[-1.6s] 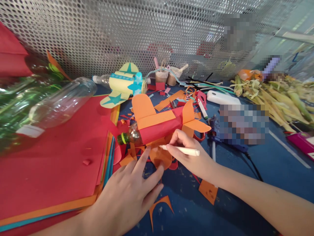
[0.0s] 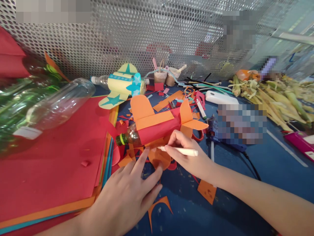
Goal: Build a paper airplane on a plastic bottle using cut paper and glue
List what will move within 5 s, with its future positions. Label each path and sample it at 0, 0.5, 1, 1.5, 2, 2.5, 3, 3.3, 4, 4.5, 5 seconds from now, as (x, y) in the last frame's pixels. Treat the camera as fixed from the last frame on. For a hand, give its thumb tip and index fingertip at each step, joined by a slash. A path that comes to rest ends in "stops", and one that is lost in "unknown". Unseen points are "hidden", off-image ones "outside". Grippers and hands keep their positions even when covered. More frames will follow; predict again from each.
white marker pen: (179, 151) (180, 150) (181, 150) (181, 150) (180, 152) (179, 152) (184, 154) (186, 151) (179, 151) stops
right hand: (165, 147)/(173, 149) (167, 146)/(175, 148) (167, 146)/(175, 149) (167, 146)/(176, 149) (167, 148)/(175, 150) (165, 149)/(173, 150) (170, 150)/(177, 153) (171, 146)/(177, 149) (169, 153)/(174, 150) (171, 145)/(178, 149) (170, 147)/(175, 150)

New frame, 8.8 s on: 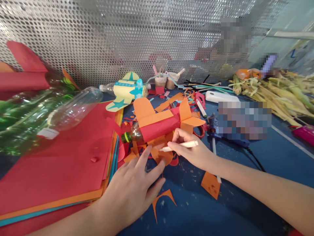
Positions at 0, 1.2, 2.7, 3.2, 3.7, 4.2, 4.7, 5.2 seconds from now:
white marker pen: (180, 146) (180, 146) (180, 146) (180, 147) (181, 146) (181, 147) (181, 146) (189, 137)
right hand: (168, 144)/(177, 147) (169, 143)/(177, 146) (169, 143)/(178, 147) (169, 144)/(178, 147) (170, 144)/(179, 147) (170, 144)/(179, 147) (170, 142)/(179, 146) (179, 129)/(182, 138)

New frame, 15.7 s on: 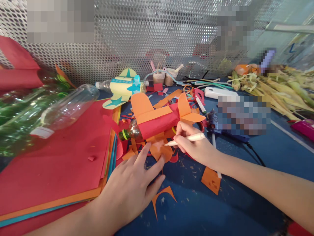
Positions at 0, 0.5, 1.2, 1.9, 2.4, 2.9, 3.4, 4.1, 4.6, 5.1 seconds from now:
white marker pen: (185, 140) (183, 141) (183, 141) (186, 139) (184, 140) (184, 141) (185, 140) (186, 139) (210, 138) (215, 206)
left hand: (160, 173)/(163, 159) (159, 173)/(162, 159) (159, 173)/(162, 159) (159, 173)/(162, 160) (159, 173)/(162, 160) (160, 173)/(162, 160) (160, 173)/(162, 160) (158, 172)/(161, 160) (159, 175)/(161, 149) (160, 109)/(152, 100)
right hand: (175, 138)/(181, 140) (173, 139)/(180, 142) (172, 139)/(179, 142) (176, 138)/(182, 140) (173, 137)/(180, 140) (173, 138)/(180, 141) (175, 138)/(182, 140) (177, 136)/(183, 139) (197, 125)/(199, 137) (195, 222)/(197, 210)

